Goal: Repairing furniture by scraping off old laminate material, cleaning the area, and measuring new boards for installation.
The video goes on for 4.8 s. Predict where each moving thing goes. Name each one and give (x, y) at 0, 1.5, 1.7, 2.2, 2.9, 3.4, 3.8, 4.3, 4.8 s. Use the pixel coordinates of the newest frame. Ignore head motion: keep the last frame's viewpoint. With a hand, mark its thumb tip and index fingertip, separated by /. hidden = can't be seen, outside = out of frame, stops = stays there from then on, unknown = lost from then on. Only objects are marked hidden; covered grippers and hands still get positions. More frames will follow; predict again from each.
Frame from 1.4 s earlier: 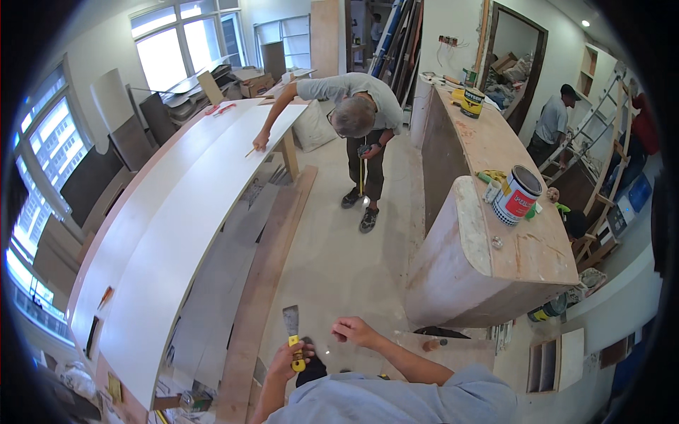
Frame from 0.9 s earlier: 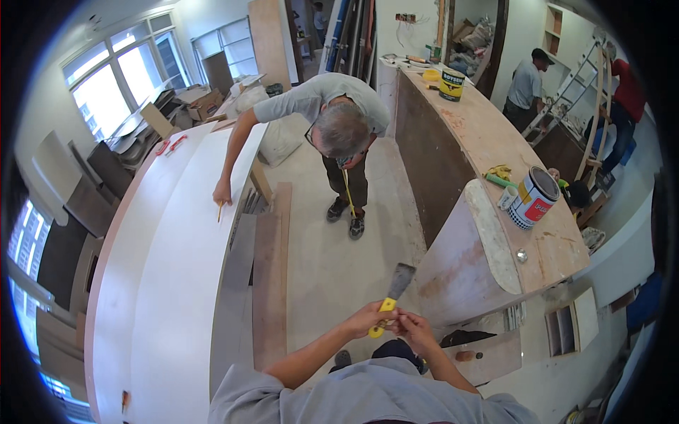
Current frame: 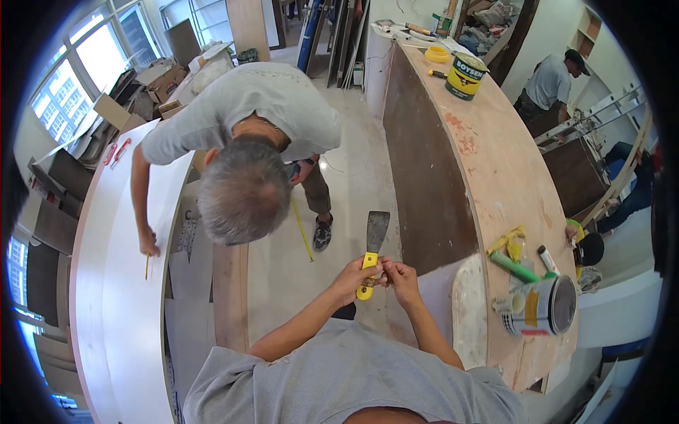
yellow-handled putty knife: (372, 254) (324, 79) (317, 72) (282, 70) (254, 85) (210, 125) (201, 141) (195, 157) (201, 136)
long white laminate sheet: (133, 276) (133, 276) (133, 276) (133, 276) (133, 276) (171, 195) (168, 217) (171, 225) (184, 203)
left hand: (380, 265)/(385, 260) (332, 77)/(333, 80) (321, 69)/(323, 72) (287, 64)/(287, 67) (235, 130)/(236, 133) (204, 183)/(211, 180) (199, 213)/(206, 210) (183, 277)/(194, 278) (210, 186)/(215, 186)
right hand: (388, 262)/(382, 269) (348, 83)/(346, 87) (329, 75)/(329, 79) (293, 69)/(296, 71) (251, 85)/(251, 90) (211, 130)/(208, 131) (203, 146)/(200, 147) (199, 163)/(196, 164) (203, 145)/(200, 145)

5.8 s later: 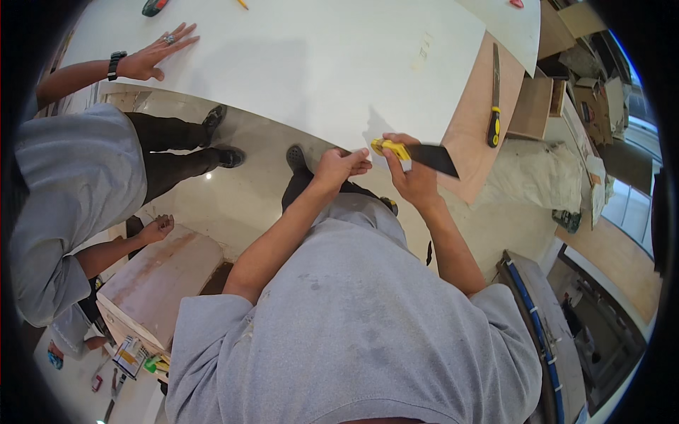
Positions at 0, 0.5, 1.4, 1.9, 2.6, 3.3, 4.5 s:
yellow-handled putty knife: (412, 153) (427, 115) (421, 134) (410, 121) (219, 58) (153, 54) (234, 29)
long white laminate sheet: (302, 64) (281, 31) (273, 25) (255, 30) (228, 12) (210, 23) hidden
left hand: (366, 150)/(366, 157) (379, 148)/(374, 153) (381, 149)/(376, 150) (302, 111)/(305, 118) (177, 74)/(187, 78) (157, 81)/(171, 81) (175, 66)/(179, 84)
right hand: (385, 152)/(390, 140) (407, 119)/(411, 110) (398, 133)/(397, 120) (387, 125)/(389, 107) (205, 73)/(206, 60) (148, 70)/(151, 62) (220, 43)/(221, 40)

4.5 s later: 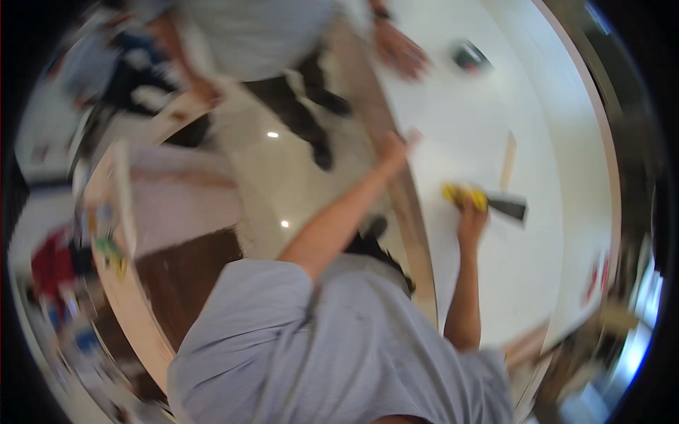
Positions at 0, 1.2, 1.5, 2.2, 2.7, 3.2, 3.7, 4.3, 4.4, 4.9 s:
yellow-handled putty knife: (484, 200) (194, 53) (174, 41) outside (157, 13) (115, 48) (123, 69) (128, 77) (128, 72) (129, 66)
left hand: (421, 135)/(399, 140) (184, 101)/(188, 104) (149, 80)/(154, 79) (157, 12)/(160, 11) (126, 41)/(128, 41) (109, 61)/(111, 60) (110, 77)/(111, 76) (127, 85)/(128, 84) (128, 84)/(129, 84) (135, 86)/(135, 87)
right hand: (469, 195)/(469, 186) (190, 59)/(191, 57) (171, 47)/(174, 48) outside (156, 16)/(159, 15) (113, 52)/(115, 51) (121, 72)/(124, 69) (128, 77)/(129, 76) (127, 73)/(128, 72) (129, 67)/(129, 65)

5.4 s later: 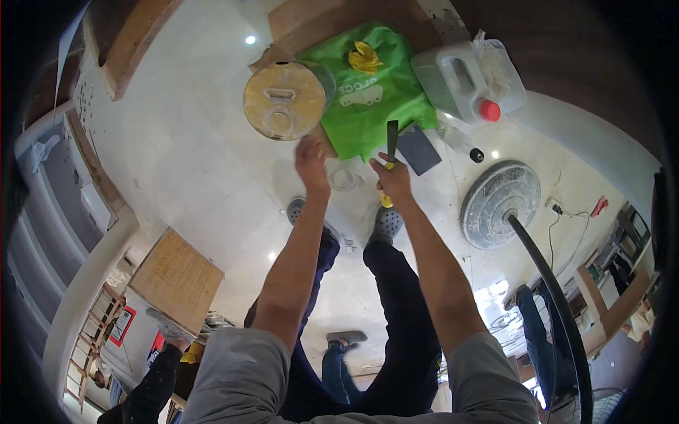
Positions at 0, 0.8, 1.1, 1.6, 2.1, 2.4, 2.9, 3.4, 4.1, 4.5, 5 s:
yellow-handled putty knife: (389, 162) (390, 133) (405, 97) (417, 96) (437, 80) (408, 77) hidden hidden (348, 348) outside outside
file with black and yellow handle: hidden hidden hidden hidden hidden hidden hidden hidden (353, 368) outside outside
green tote bag: (368, 93) (368, 93) (355, 78) (375, 73) (361, 75) (354, 83) (351, 92) (359, 100) (391, 110) stops
left hand: (320, 142)/(317, 134) (229, 129)/(228, 116) (400, 145)/(377, 117) (362, 64)/(353, 46) (327, 40)/(333, 60) (299, 82)/(325, 89) (287, 106)/(314, 109) (317, 164)/(312, 147) (157, 332)/(171, 310) outside outside
right hand: (373, 161)/(379, 159) (368, 130)/(373, 132) (382, 104)/(391, 105) (410, 102)/(415, 85) (425, 89)/(426, 64) (364, 75)/(364, 62) (342, 84)/(342, 73) (348, 90)/(347, 78) (339, 378)/(346, 352) outside outside

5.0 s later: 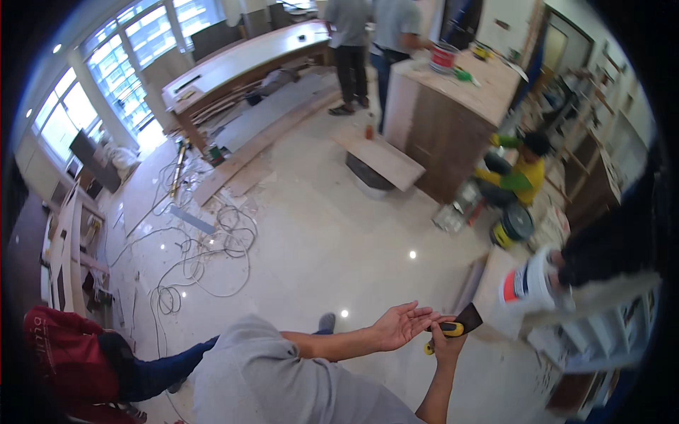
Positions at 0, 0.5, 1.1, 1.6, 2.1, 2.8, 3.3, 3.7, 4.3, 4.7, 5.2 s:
yellow-handled putty knife: (456, 326) (333, 158) (268, 101) (318, 83) (280, 61) (248, 66) (231, 65) stops
file with black and yellow handle: (443, 329) (326, 166) (266, 112) (246, 88) (230, 89) (229, 87) (224, 88) (221, 91) (228, 86) stops
left hand: (415, 303)/(428, 311) (295, 160)/(306, 159) (275, 120)/(274, 119) (253, 87)/(252, 89) (234, 87)/(233, 91) (231, 82)/(234, 84) (225, 84)/(229, 86) (221, 87)/(225, 89) (231, 82)/(232, 83) (222, 85)/(227, 86) (228, 83)/(230, 85)
right hand: (433, 323)/(439, 322) (315, 166)/(319, 167) (263, 105)/(264, 106) (319, 79)/(313, 82) (278, 61)/(278, 63) (250, 66)/(249, 67) (229, 65)/(228, 68) stops

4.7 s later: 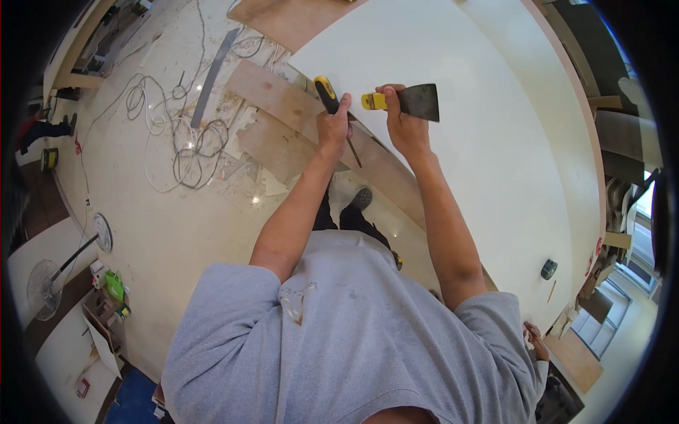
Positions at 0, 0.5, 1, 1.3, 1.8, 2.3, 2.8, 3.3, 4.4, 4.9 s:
yellow-handled putty knife: (399, 102) (419, 113) (390, 95) (383, 95) (385, 109) (409, 104) (390, 116) (381, 99) (359, 77) (389, 105)
file with black and yellow handle: (332, 105) (346, 109) (338, 121) (328, 113) (335, 102) (346, 112) (342, 110) (320, 91) (306, 80) (328, 101)
long white laminate sheet: (477, 159) (478, 158) (477, 152) (472, 147) (472, 142) (478, 144) (476, 145) (473, 134) (465, 122) (481, 146)
left hand: (350, 96)/(348, 116) (372, 109)/(362, 120) (354, 113)/(359, 120) (349, 102)/(349, 113) (358, 100)/(349, 115) (371, 109)/(360, 126) (363, 106)/(353, 120) (343, 87)/(335, 99) (329, 75)/(323, 88) (354, 97)/(344, 107)
right hand: (384, 92)/(383, 94) (410, 100)/(403, 107) (380, 84)/(379, 90) (370, 86)/(368, 90) (371, 101)/(372, 104) (396, 98)/(392, 106) (379, 119)/(391, 124) (361, 110)/(386, 110) (333, 89)/(363, 83) (372, 122)/(395, 118)

